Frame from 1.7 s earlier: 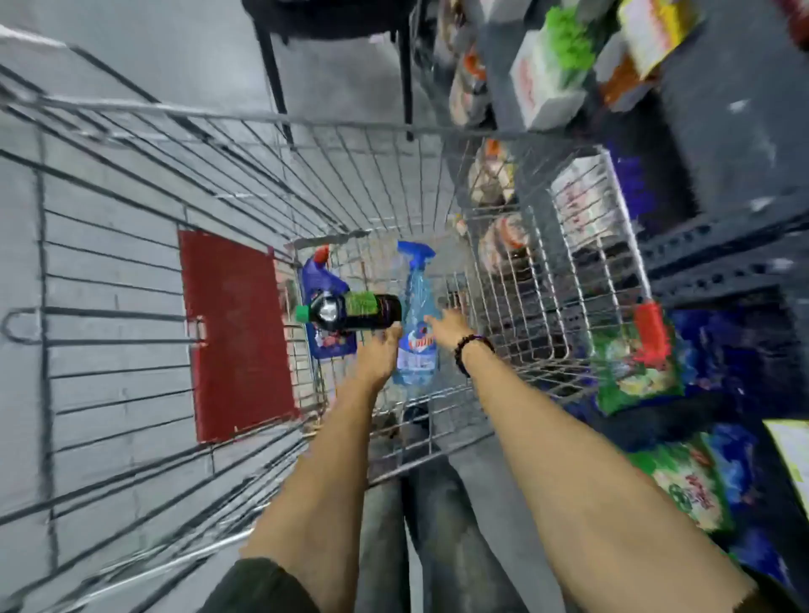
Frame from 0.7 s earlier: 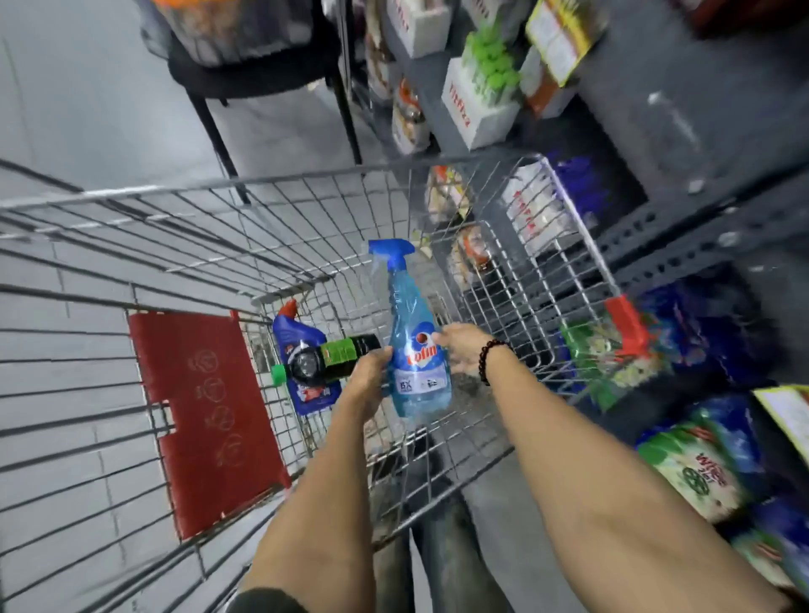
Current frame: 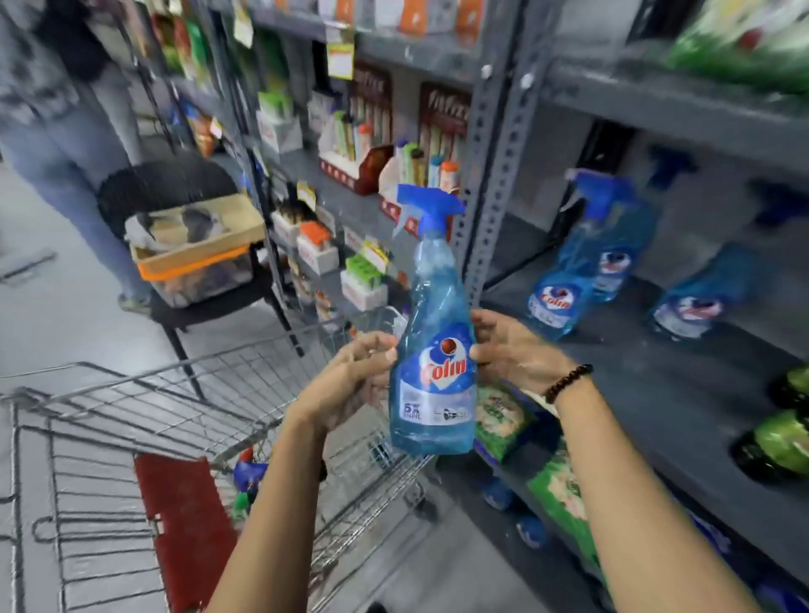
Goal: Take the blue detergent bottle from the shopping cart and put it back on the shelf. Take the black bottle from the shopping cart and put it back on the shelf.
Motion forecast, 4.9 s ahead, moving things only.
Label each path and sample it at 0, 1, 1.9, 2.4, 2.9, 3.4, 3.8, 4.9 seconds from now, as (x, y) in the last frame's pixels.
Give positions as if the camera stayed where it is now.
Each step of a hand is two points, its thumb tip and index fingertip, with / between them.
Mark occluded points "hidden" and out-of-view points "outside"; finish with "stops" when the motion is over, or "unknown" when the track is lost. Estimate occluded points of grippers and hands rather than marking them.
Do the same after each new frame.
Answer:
light blue Colin spray bottle: (434, 341) (674, 317) (684, 319) stops
black Sunny bottle with green cap: (289, 470) (289, 470) (289, 470) (289, 470) (285, 480) (286, 477) (298, 429) outside
left hand: (407, 359)/(401, 353) (618, 324)/(640, 308) (532, 386)/(526, 379) (263, 465)/(269, 469) (279, 469)/(296, 482) (248, 470)/(281, 457) (251, 407)/(301, 402) outside
right hand: (469, 356)/(446, 324) (669, 352)/(692, 322) (612, 389)/(628, 385) (318, 426)/(326, 404) (309, 458)/(298, 453) (305, 452)/(298, 459) (305, 421)/(301, 411) outside

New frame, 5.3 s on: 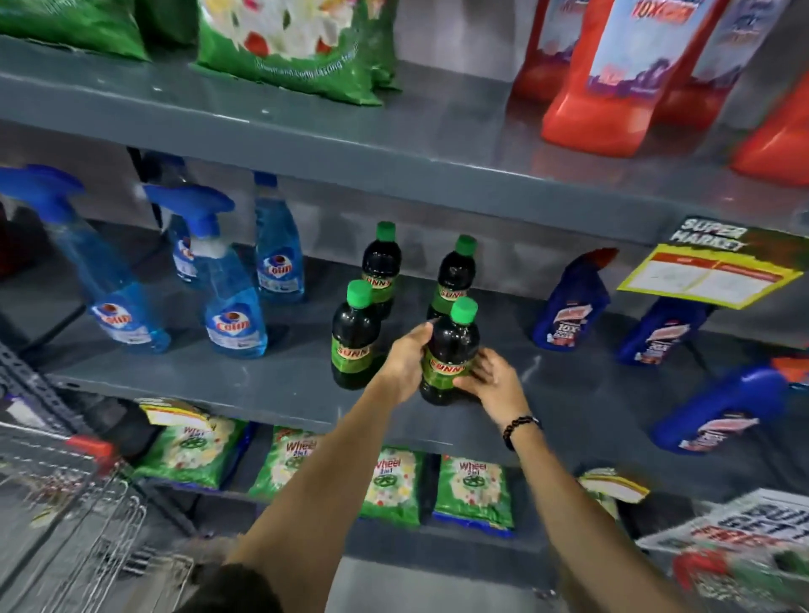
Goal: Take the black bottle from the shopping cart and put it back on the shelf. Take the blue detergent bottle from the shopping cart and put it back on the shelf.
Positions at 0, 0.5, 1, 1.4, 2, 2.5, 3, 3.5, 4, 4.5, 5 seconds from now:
dark blue Harpic bottle with red cap: outside outside outside outside outside outside outside outside (74, 520) (595, 429) (598, 375)
left hand: (432, 328)/(446, 326) (406, 381)/(411, 386) outside outside outside outside outside outside (49, 498)/(72, 565) (558, 439)/(574, 430) (574, 383)/(572, 368)
right hand: (451, 387)/(467, 354) (460, 400)/(491, 378) outside/(21, 542) outside outside outside outside outside (84, 588)/(142, 477) (622, 454)/(620, 422) (617, 396)/(616, 370)

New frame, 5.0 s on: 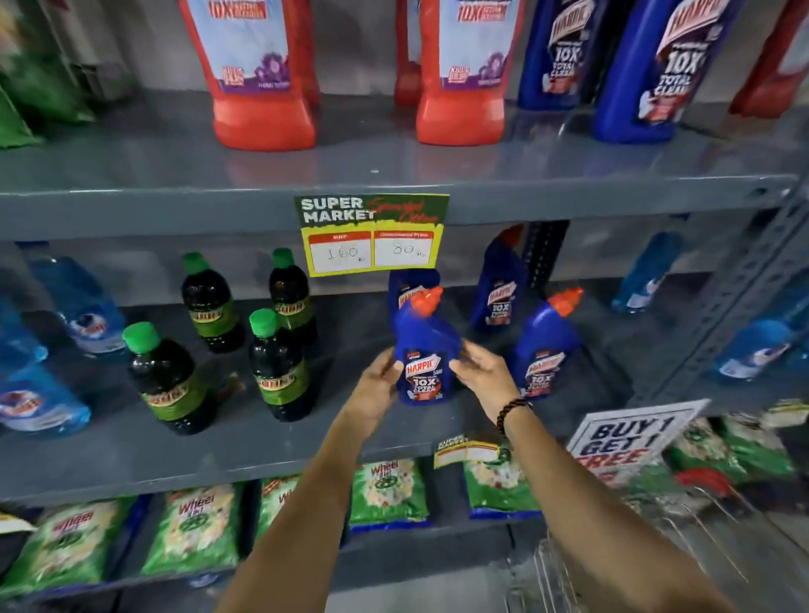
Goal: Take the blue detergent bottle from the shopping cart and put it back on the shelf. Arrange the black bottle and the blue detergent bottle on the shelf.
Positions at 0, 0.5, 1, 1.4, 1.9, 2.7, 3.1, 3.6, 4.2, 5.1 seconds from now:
dark blue Harpic bottle with red cap: (425, 351) (424, 349) (428, 354) (428, 355) (430, 356) (449, 367) stops
black Sunny bottle with green cap: (169, 379) (169, 379) (169, 379) (169, 379) (169, 379) (169, 379) (170, 380) (176, 380) (187, 378) (200, 377)
left hand: (403, 366)/(408, 351) (409, 392)/(402, 373) (410, 400)/(400, 386) (410, 403)/(400, 387) (414, 407)/(401, 386) (194, 452)/(197, 446) (162, 442)/(164, 410) (165, 424)/(169, 400) (171, 430)/(174, 399) outside/(4, 428)
right hand: (449, 366)/(450, 341) (440, 389)/(438, 378) (443, 395)/(445, 384) (446, 397)/(447, 382) (446, 399)/(449, 382) (275, 448)/(298, 435) (187, 443)/(228, 403) (189, 432)/(213, 397) (199, 430)/(221, 398) (53, 446)/(103, 411)

